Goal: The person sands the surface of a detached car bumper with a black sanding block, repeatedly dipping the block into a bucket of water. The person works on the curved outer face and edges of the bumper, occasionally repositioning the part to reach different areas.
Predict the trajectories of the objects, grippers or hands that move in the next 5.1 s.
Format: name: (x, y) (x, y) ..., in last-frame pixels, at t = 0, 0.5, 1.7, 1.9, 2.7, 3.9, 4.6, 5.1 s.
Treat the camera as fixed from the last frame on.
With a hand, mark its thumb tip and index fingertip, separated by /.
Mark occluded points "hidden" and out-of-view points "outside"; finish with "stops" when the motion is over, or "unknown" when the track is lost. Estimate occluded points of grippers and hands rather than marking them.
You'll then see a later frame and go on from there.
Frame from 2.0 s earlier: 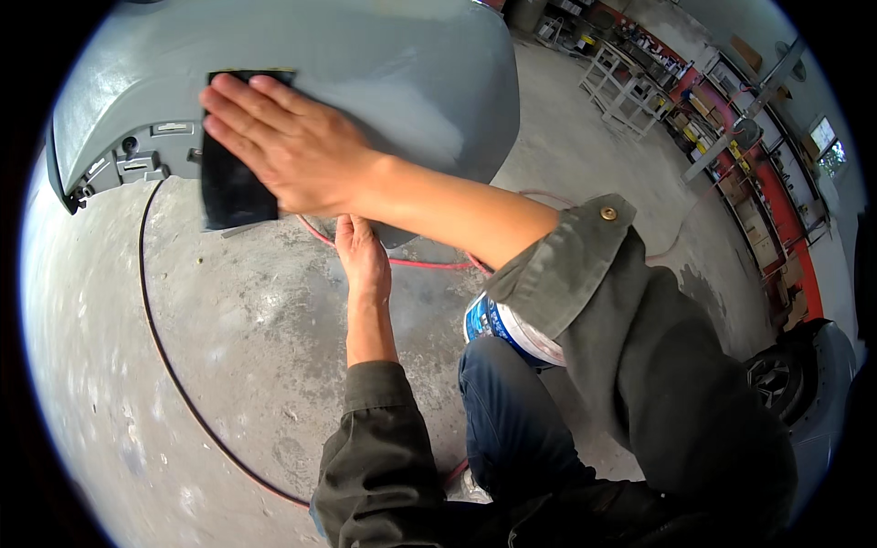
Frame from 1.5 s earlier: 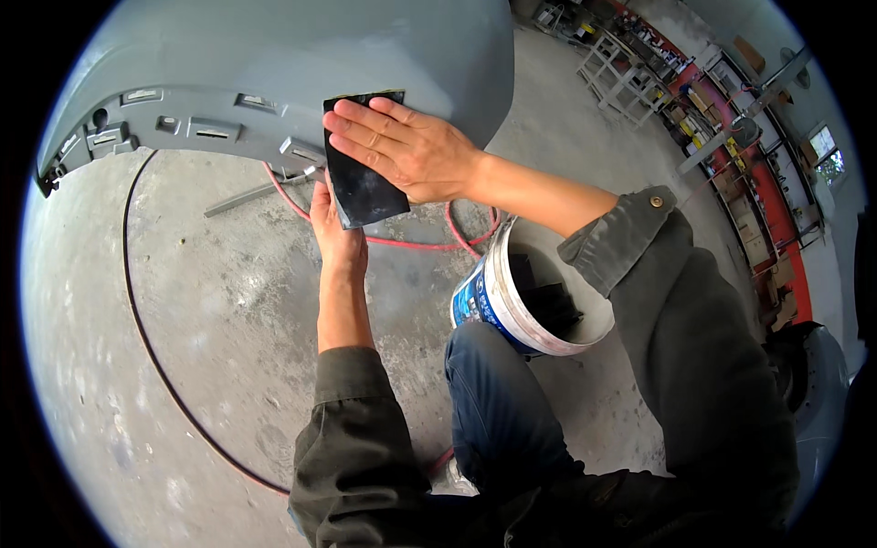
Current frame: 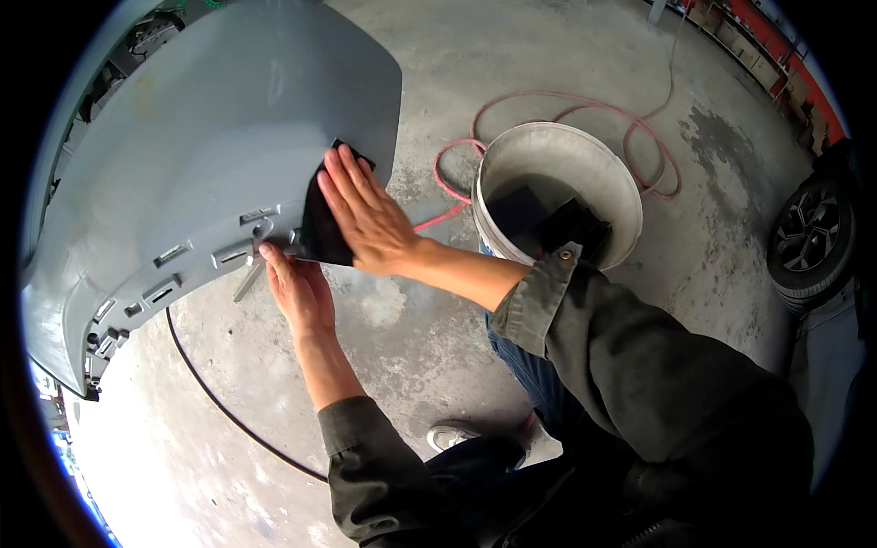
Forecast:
black sandpaper sheet: (334, 205) (341, 207) (166, 253) (256, 189) (113, 262) (101, 288) (219, 96) (214, 92)
left hand: (261, 248)/(278, 222) (258, 248)/(275, 222) (289, 252)/(289, 231) (273, 248)/(281, 225) (279, 244)/(296, 234) (185, 287)/(201, 236) (185, 283)/(207, 233) (188, 289)/(203, 243)
right hand: (333, 237)/(316, 176) (340, 233)/(320, 172) (201, 278)/(136, 227) (264, 222)/(210, 169) (143, 273)/(83, 230) (121, 266)/(67, 276) (240, 121)/(169, 87) (208, 151)/(176, 84)

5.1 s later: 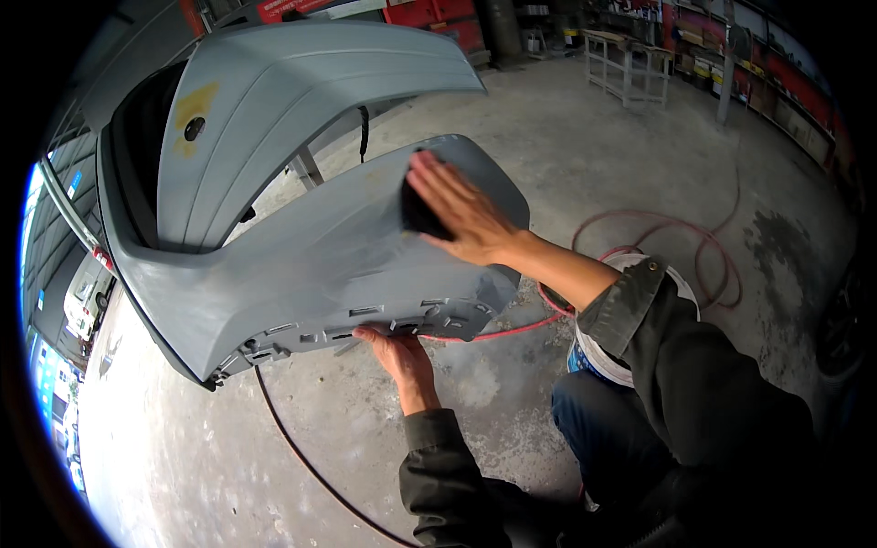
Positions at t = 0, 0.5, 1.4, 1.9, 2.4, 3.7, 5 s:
black sandpaper sheet: (426, 200) (422, 200) (416, 193) (413, 191) (410, 191) (363, 257) (339, 247)
left hand: (351, 334)/(363, 301) (356, 328)/(371, 297) (355, 327)/(371, 293) (352, 329)/(366, 296) (352, 329)/(368, 298) (368, 323)/(386, 294) (366, 324)/(380, 294)
right hand: (410, 241)/(396, 181) (414, 245)/(400, 176) (396, 238)/(391, 176) (396, 232)/(391, 171) (408, 231)/(405, 168) (392, 279)/(353, 223) (351, 288)/(328, 220)

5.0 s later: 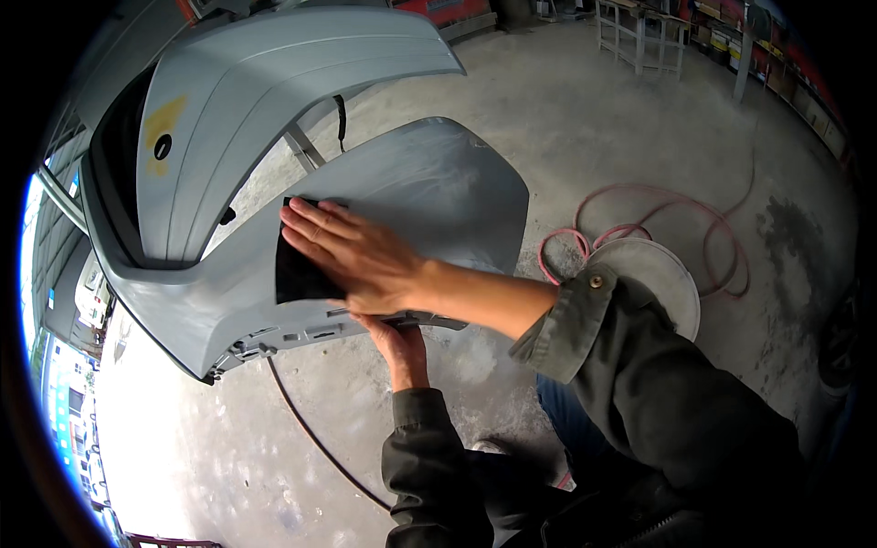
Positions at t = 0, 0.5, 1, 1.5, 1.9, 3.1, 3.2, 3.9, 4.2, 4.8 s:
black sandpaper sheet: (310, 252) (279, 271) (286, 259) (289, 251) (327, 242) (205, 301) (236, 281) (309, 216) (352, 186) (412, 149)
left hand: (348, 317)/(365, 282) (361, 314)/(379, 286) (347, 320)/(366, 287) (357, 315)/(373, 289) (357, 315)/(384, 289) (376, 311)/(396, 289) (373, 305)/(395, 279) (346, 323)/(361, 291) unknown
right hand: (325, 290)/(295, 227) (289, 300)/(247, 246) (320, 283)/(282, 218) (314, 276)/(278, 217) (329, 289)/(289, 225) (230, 336)/(195, 271) (260, 306)/(224, 243) (319, 258)/(295, 195) (373, 213)/(367, 157) (401, 184)/(393, 143)

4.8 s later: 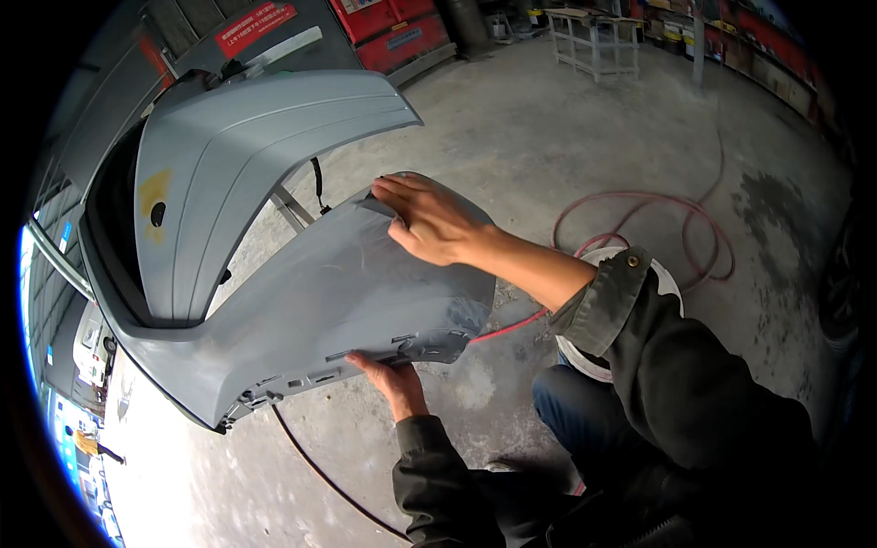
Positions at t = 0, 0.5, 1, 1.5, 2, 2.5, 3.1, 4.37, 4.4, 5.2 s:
black sandpaper sheet: (382, 201) (455, 151) (431, 180) (290, 279) (338, 241) (256, 303) (251, 311) (317, 253) (337, 239) (395, 198)
left hand: (342, 360)/(354, 330) (343, 359)/(355, 327) (346, 357)/(359, 328) (360, 351)/(372, 329) (359, 350)/(379, 327) (366, 344)/(378, 322) (374, 334)/(382, 321) (348, 358)/(359, 326) stops
right hand: (376, 235)/(365, 197) (461, 171)/(454, 147) (400, 193)/(386, 171) (260, 314)/(239, 285) (316, 288)/(282, 250) (260, 346)/(218, 326) (240, 353)/(206, 328) (286, 302)/(267, 265) (305, 283)/(286, 249) (365, 234)/(350, 204)

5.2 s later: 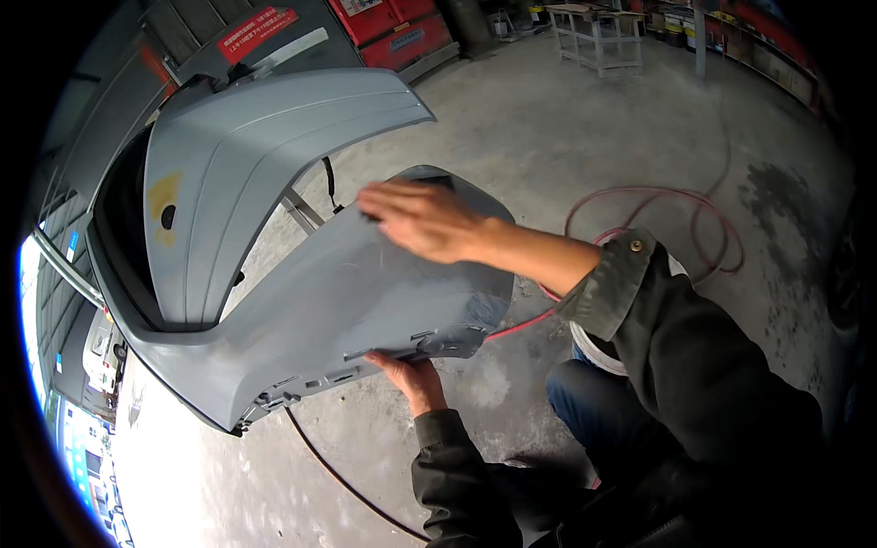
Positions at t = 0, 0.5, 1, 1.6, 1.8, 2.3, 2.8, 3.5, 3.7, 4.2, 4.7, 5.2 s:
black sandpaper sheet: (410, 195) (280, 302) (356, 270) (339, 279) (415, 233) (607, 315) (598, 338) (599, 318) (597, 267) (463, 138) (587, 326) (596, 317)
left hand: (360, 359)/(372, 327) (387, 351)/(396, 327) (365, 356)/(378, 323) (356, 365)/(367, 327) (360, 354)/(371, 321) (351, 355)/(357, 333) (329, 402)/(331, 402) (256, 345)/(232, 325) (270, 323)/(245, 294) (375, 244)/(368, 204) (262, 334)/(243, 297) (245, 363)/(216, 335)
right hand: (380, 231)/(364, 202) (257, 363)/(225, 323) (322, 329)/(317, 254) (309, 348)/(293, 272) (391, 273)/(374, 230) (599, 304)/(596, 303) (588, 348)/(589, 332) (593, 306)/(588, 313) (595, 264)/(584, 267) (463, 134)/(446, 141) (593, 317)/(588, 318) (591, 307)/(585, 314)

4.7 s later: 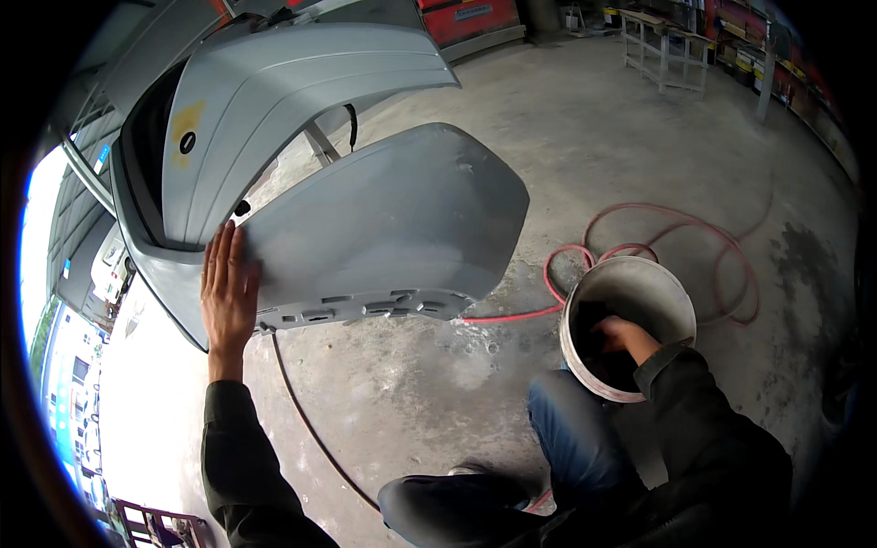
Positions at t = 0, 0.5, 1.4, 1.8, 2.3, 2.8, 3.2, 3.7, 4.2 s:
black sandpaper sheet: (593, 329) (605, 323) (459, 149) (287, 197) (253, 265) (260, 273) (251, 277) (243, 285) (346, 231)
left hand: (262, 255)/(250, 217) (241, 279)/(218, 248) (418, 340)/(404, 342) (428, 308)/(410, 301) (393, 286)/(392, 278) (382, 285)/(383, 277) (379, 287)/(381, 276) (378, 292)/(380, 279) (373, 293)/(377, 283)
right hand: (602, 322)/(598, 321) (602, 311)/(595, 316) (471, 143)/(464, 126) (308, 165)/(282, 163) (271, 251)/(227, 247) (294, 285)/(236, 268) (278, 287)/(226, 272) (262, 316)/(216, 276) (366, 266)/(330, 210)

